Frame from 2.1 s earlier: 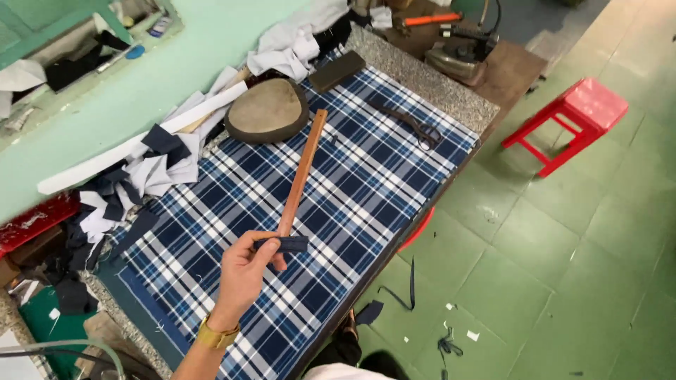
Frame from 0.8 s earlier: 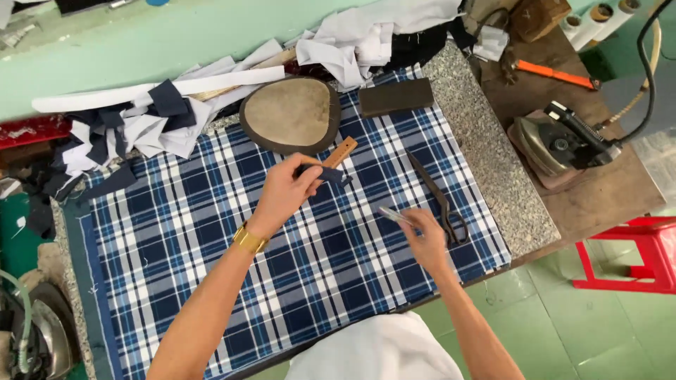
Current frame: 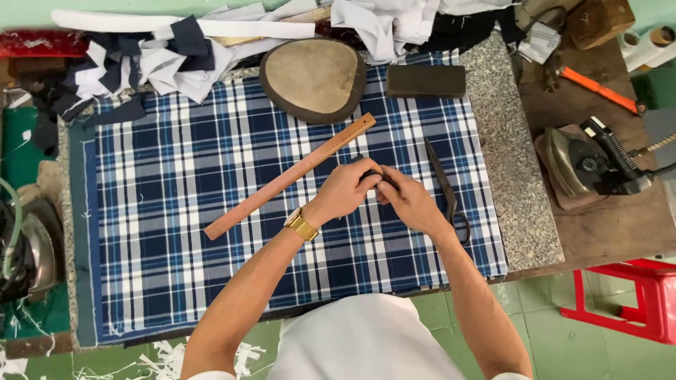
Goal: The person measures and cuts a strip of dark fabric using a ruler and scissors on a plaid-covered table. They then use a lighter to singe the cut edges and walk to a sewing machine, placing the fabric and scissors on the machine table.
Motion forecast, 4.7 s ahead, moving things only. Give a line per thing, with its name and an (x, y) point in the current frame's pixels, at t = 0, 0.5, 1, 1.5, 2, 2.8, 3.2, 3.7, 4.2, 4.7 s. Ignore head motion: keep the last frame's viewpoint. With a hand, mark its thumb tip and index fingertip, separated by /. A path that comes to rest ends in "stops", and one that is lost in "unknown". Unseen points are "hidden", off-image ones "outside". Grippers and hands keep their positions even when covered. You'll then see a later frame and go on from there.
bundle of dark navy fabric strips: (378, 176) (405, 167) (380, 179) (371, 189) (371, 207) (367, 208) (368, 208) (372, 204) (370, 207) (369, 211)
clear lighter with purple button: (338, 201) (339, 213) (335, 198) (328, 215) (328, 219) (335, 217) (338, 216) (333, 217) (340, 215) (341, 215)
left hand: (379, 173)/(383, 174) (330, 215)/(334, 207) (339, 203)/(334, 192) (335, 223)/(335, 213) (331, 229)/(339, 233) (325, 206)/(336, 232) (328, 204)/(334, 233) (324, 203)/(330, 231) (329, 206)/(331, 234) (330, 208)/(332, 234)
right hand: (379, 181)/(372, 170) (405, 175)/(397, 177) (383, 187)/(375, 185) (369, 192)/(361, 193) (370, 211)/(365, 213) (363, 209)/(360, 214) (365, 213)/(362, 220) (371, 214)/(365, 212) (369, 210)/(370, 221) (365, 212)/(367, 223)

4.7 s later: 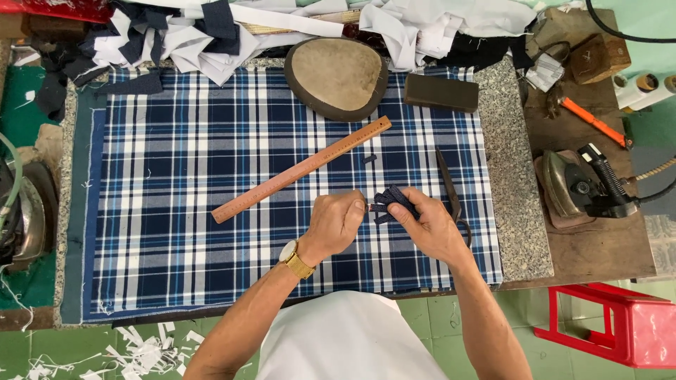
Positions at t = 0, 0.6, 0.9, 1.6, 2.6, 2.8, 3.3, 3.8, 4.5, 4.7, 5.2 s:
bundle of dark navy fabric strips: (395, 202) (394, 204) (396, 202) (394, 203) (395, 206) (396, 206) (397, 207) (397, 213) (399, 217) (399, 219) (400, 236)
clear lighter with purple button: (365, 204) hidden hidden hidden hidden hidden hidden hidden hidden hidden (381, 205)
left hand: (357, 196)/(353, 222) (358, 189)/(354, 218) (361, 193)/(355, 221) (360, 189)/(356, 215) (361, 192)/(358, 217) (361, 192)/(358, 216) (364, 191)/(361, 212) (371, 186)/(362, 212) (374, 188)/(367, 212) stops
right hand: (392, 202)/(390, 213) (393, 203)/(391, 205) (397, 197)/(393, 209) (395, 199)/(392, 209) (396, 202)/(393, 209) (396, 203)/(392, 208) (397, 204)/(393, 211) (400, 204)/(395, 216) (402, 207)/(396, 223) (403, 211)/(399, 229) (403, 225)/(400, 244)

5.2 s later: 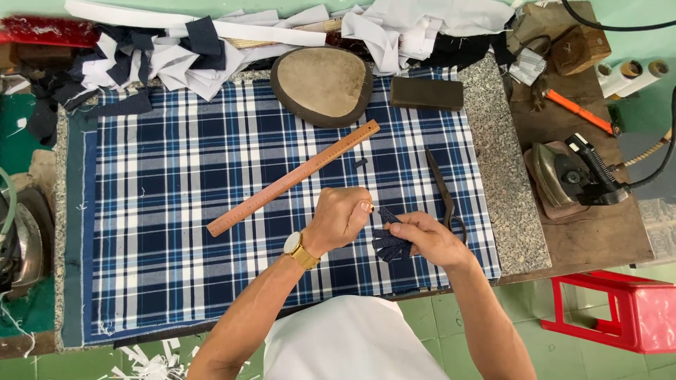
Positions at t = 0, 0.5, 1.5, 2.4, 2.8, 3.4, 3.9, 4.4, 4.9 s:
bundle of dark navy fabric strips: (393, 237) (394, 237) (380, 207) (398, 202) (393, 202) (397, 202) stops
clear lighter with purple button: (371, 208) (372, 208) (362, 196) (354, 204) (342, 210) (368, 226) (371, 226) (370, 216) (371, 213)
left hand: (365, 194)/(359, 218) (369, 196)/(360, 217) (390, 201)/(388, 190) (376, 205)/(378, 207) (362, 205)/(366, 214) (361, 214)/(360, 239) (364, 216)/(363, 238) (363, 208)/(363, 230) (364, 203)/(364, 226)
right hand: (395, 226)/(394, 245) (391, 227)/(391, 247) (375, 214)/(372, 219) (413, 189)/(392, 169) (411, 192)/(395, 165) (419, 191)/(404, 162) (419, 192)/(401, 163) (419, 196)/(405, 166) (415, 197)/(402, 168)

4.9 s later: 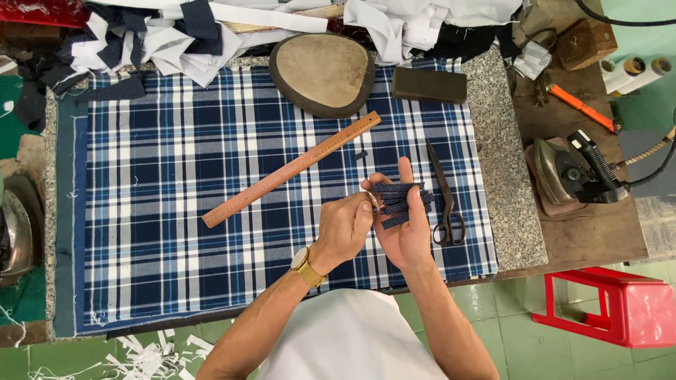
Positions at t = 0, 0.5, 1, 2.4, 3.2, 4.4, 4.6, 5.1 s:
right hand: (418, 192)/(405, 161) (415, 191)/(402, 160) (415, 192)/(405, 161) (414, 194)/(402, 163) (415, 193)/(401, 164) (411, 194)/(394, 167) stops

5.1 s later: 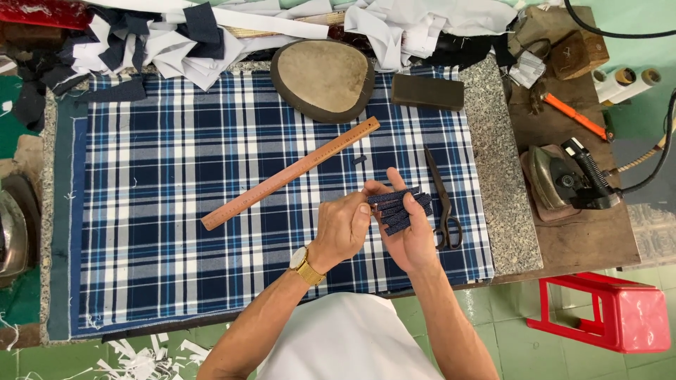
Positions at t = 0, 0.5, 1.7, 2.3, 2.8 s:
clear lighter with purple button: (370, 207) (369, 209) (362, 203) (363, 200) (368, 186)
left hand: (363, 202)/(365, 220) (366, 204)/(365, 220) (351, 197)/(359, 213) (354, 195)/(361, 211) (361, 192)/(363, 171)
right hand: (410, 197)/(392, 171) (411, 196)/(392, 170) (405, 193)/(384, 170) (405, 192)/(382, 173) (387, 195)/(363, 191)

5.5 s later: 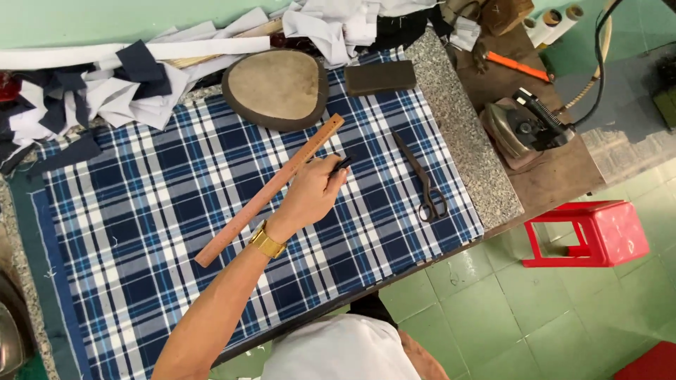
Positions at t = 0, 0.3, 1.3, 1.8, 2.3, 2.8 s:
bundle of dark navy fabric strips: (340, 166) (349, 162) (241, 264) outside outside outside
large black tailor's scissors: (423, 177) (423, 177) (372, 172) outside outside outside
left hand: (345, 166)/(348, 176) (353, 167)/(355, 179) (238, 282)/(242, 270) outside outside outside

